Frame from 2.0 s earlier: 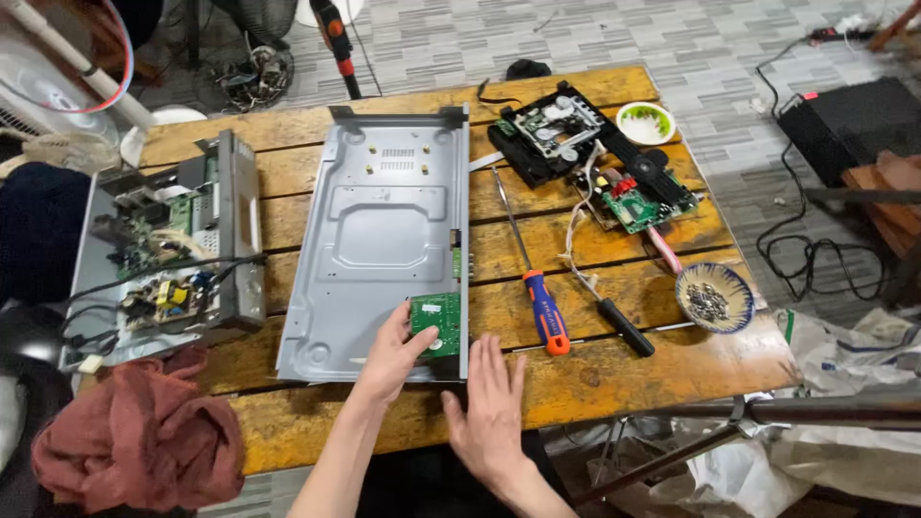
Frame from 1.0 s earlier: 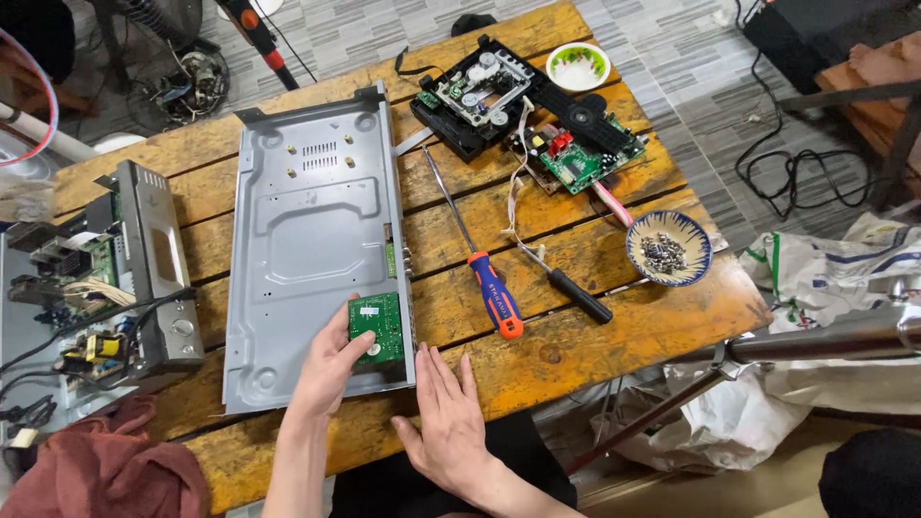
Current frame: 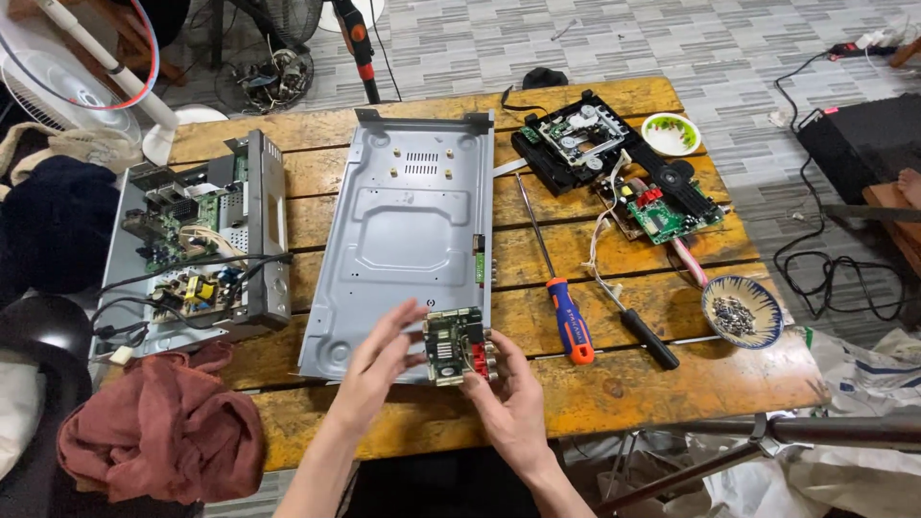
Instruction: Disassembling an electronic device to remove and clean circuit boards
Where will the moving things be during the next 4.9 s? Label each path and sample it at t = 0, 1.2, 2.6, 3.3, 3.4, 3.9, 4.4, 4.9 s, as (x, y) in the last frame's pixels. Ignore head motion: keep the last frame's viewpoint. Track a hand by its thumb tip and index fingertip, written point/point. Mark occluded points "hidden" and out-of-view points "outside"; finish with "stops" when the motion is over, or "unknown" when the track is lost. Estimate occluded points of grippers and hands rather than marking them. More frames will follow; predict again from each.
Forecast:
small green circuit board with red RCA jacks: (458, 347) (448, 331) (517, 351) (484, 313) (477, 316) (471, 333) (475, 341) (474, 334)
pink toothbrush: (688, 259) (688, 259) (688, 259) (688, 259) (688, 259) (673, 249) (652, 248) (620, 272)
left hand: (405, 337)/(416, 302) (466, 367)/(444, 291) (516, 339)/(512, 324) (475, 295)/(472, 305) (468, 298)/(469, 308) (459, 317)/(456, 314) (464, 328)/(464, 324) (452, 327)/(468, 309)
right hand: (468, 374)/(486, 333) (560, 371)/(574, 353) (772, 328)/(783, 322) (718, 253)/(710, 253) (723, 253)/(714, 232) (689, 259)/(704, 256) (648, 267)/(657, 262) (622, 271)/(609, 257)

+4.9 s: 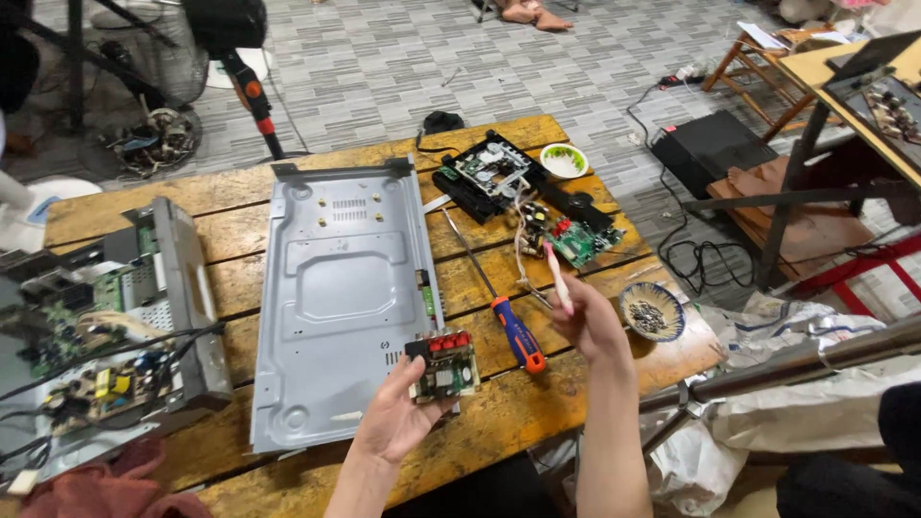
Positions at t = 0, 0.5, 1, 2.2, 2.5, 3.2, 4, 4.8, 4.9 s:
small green circuit board with red RCA jacks: (443, 366) (469, 309) (500, 302) (488, 319) (486, 323) (481, 322) (516, 339) (464, 320) (463, 317)
pink toothbrush: (560, 282) (551, 318) (530, 340) (582, 319) (545, 325) (551, 349) (583, 323) (521, 341) (493, 378)
left hand: (424, 362)/(432, 343) (476, 325)/(470, 287) (468, 331)/(491, 284) (440, 297)/(476, 277) (445, 302)/(470, 281) (439, 303)/(469, 282) (520, 346)/(522, 325) (426, 294)/(484, 294) (419, 292)/(487, 295)
right hand: (563, 281)/(548, 271) (575, 362)/(553, 369) (564, 380)/(550, 384) (598, 354)/(602, 342) (577, 340)/(580, 329) (578, 378)/(581, 358) (533, 365)/(534, 338) (540, 381)/(539, 352) (522, 402)/(512, 372)

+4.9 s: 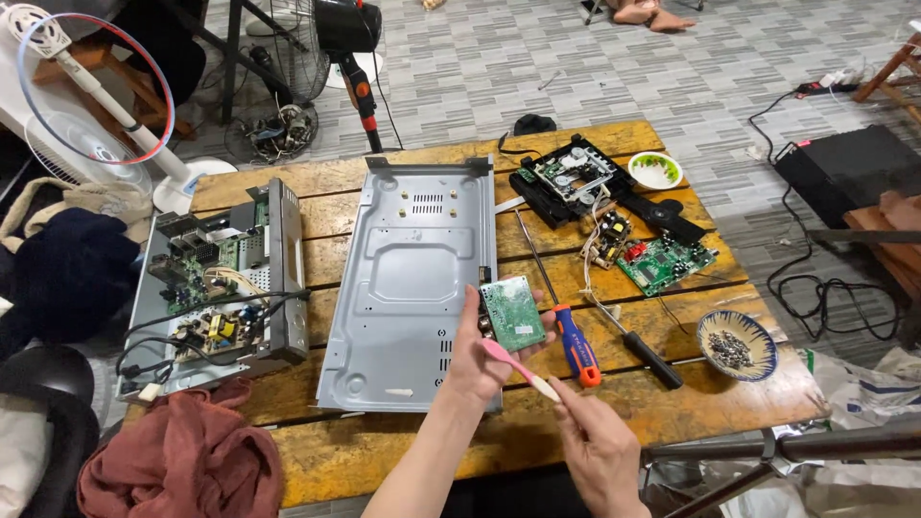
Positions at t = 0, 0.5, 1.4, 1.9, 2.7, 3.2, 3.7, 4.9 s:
small green circuit board with red RCA jacks: (511, 314) (517, 331) (490, 329) (496, 338) (429, 331) (448, 352) (465, 357) (475, 364)
pink toothbrush: (532, 378) (545, 355) (529, 364) (549, 372) (597, 319) (603, 337) stops
left hand: (471, 283)/(539, 295) (480, 295)/(528, 292) (466, 305)/(501, 286) (489, 319)/(495, 302) (416, 327)/(410, 296) (436, 343)/(438, 319) (456, 348)/(460, 325) (473, 387)/(486, 331)
right hand: (561, 409)/(554, 377) (565, 399)/(568, 367) (550, 402)/(553, 367) (567, 412)/(570, 379) (621, 354)/(622, 341) (555, 386)/(560, 355) (484, 416)/(500, 360) (500, 420)/(509, 380)

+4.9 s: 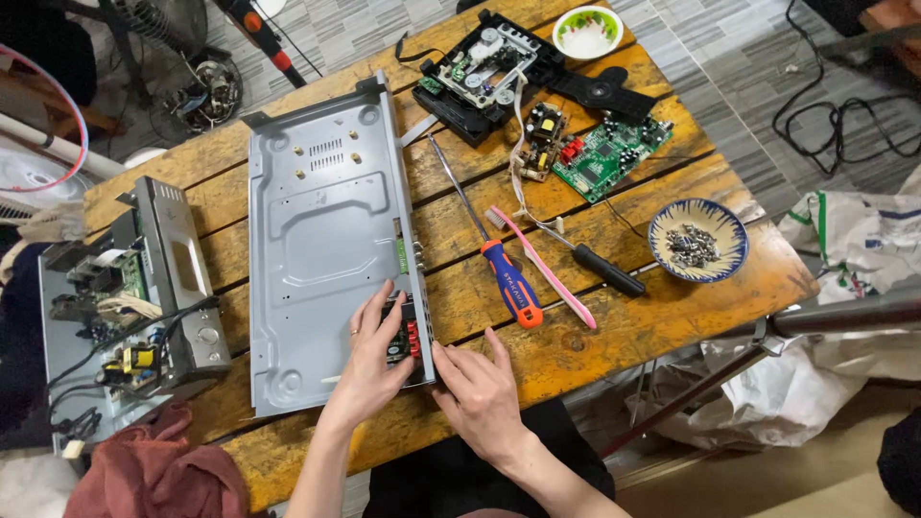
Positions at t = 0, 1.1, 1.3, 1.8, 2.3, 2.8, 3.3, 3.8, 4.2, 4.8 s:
small green circuit board with red RCA jacks: (403, 332) (354, 344) (317, 351) (289, 332) (274, 357) (265, 357) (241, 369) (249, 370) (273, 365) (270, 372)
gray metal chassis tray: (331, 245) (314, 251) (300, 246) (283, 228) (284, 246) (278, 234) (273, 239) (274, 244) (282, 241) (284, 245)
left hand: (408, 356)/(407, 293) (369, 365)/(357, 301) (336, 376)/(322, 302) (297, 368)/(292, 283) (286, 393)/(273, 310) (265, 401)/(272, 307) (238, 418)/(245, 316) (265, 410)/(252, 323) (293, 403)/(278, 322) (292, 400)/(280, 322)
right hand: (441, 384)/(434, 346) (381, 406)/(359, 388) (337, 423)/(326, 404) (290, 427)/(276, 407) (276, 450)/(256, 438) (277, 458)/(247, 448) (265, 468)/(227, 464) (263, 476)/(229, 468) (267, 477)/(244, 467) (283, 466)/(256, 459)

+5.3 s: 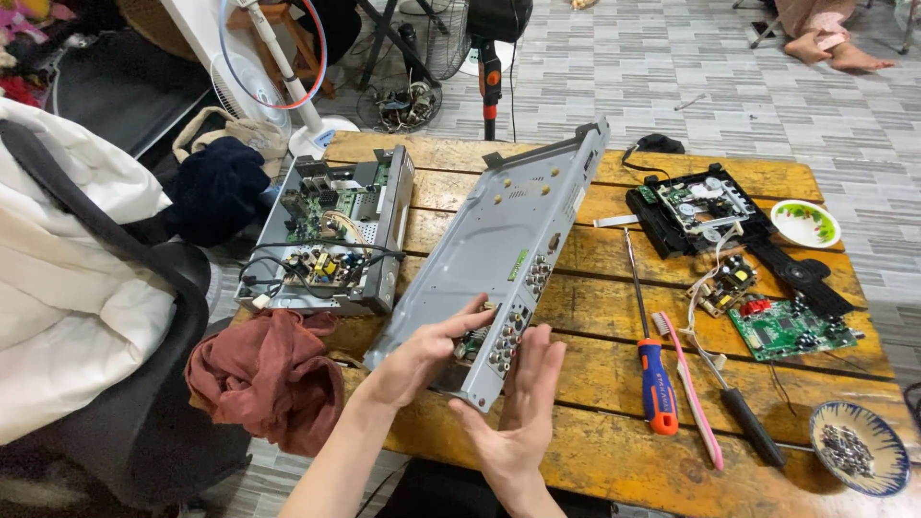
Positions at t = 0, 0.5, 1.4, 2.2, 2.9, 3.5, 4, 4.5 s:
small green circuit board with red RCA jacks: (479, 337) (503, 337) (488, 323) (503, 359) (508, 356) (514, 353) (506, 347) (509, 342)
gray metal chassis tray: (492, 259) (500, 258) (519, 247) (528, 277) (534, 273) (531, 270) (527, 268) (521, 264)
left hand: (453, 348)/(493, 314) (526, 422)/(497, 306) (493, 396)/(483, 308) (501, 419)/(485, 336) (507, 421)/(485, 328) (513, 416)/(492, 328) (509, 415)/(488, 322) (511, 407)/(489, 318)
right hand: (456, 405)/(560, 348) (558, 375)/(544, 332) (490, 396)/(522, 295) (593, 432)/(589, 396) (882, 465)/(875, 462) (837, 431)/(831, 437) (844, 429)/(847, 447) (758, 418)/(747, 403)

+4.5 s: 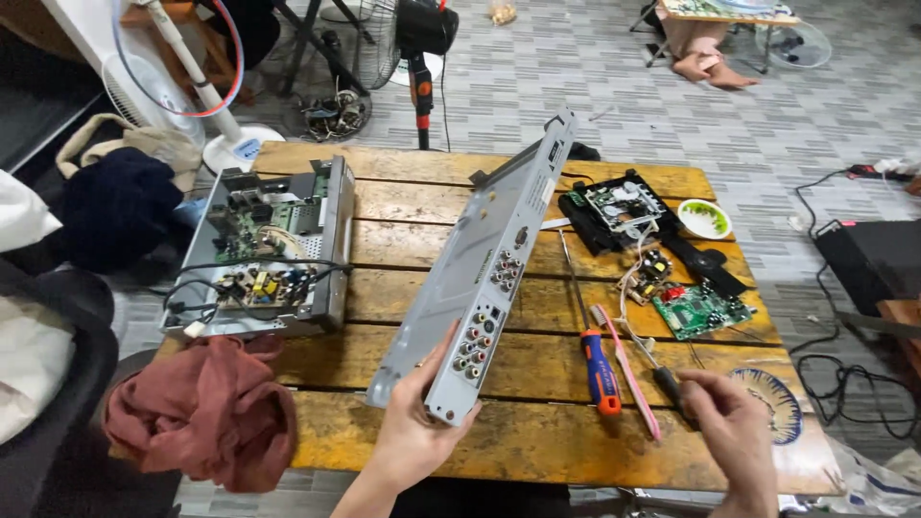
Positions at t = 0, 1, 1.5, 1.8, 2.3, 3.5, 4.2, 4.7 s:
small green circuit board with red RCA jacks: (475, 344) (457, 332) (466, 348) (480, 371) (478, 366) (480, 367) stops
gray metal chassis tray: (479, 269) (480, 257) (472, 278) (471, 287) (448, 277) stops
small metal screw: (681, 380) (552, 379) (540, 344) (546, 316) (528, 321) (533, 324) (513, 404) (516, 353)
left hand: (482, 406)/(454, 323) (468, 399)/(437, 317) (470, 410)/(456, 328) (480, 428)/(491, 364) (465, 430)/(490, 357) (508, 437)/(488, 348) (506, 409)/(514, 406) (502, 352)/(505, 348)
right hand: (686, 389)/(677, 378) (556, 384)/(549, 375) (551, 358)/(547, 349) (551, 340)/(549, 337) (529, 330)/(525, 329) (536, 331)/(533, 331) (516, 413)/(516, 406) (573, 378)/(613, 346)

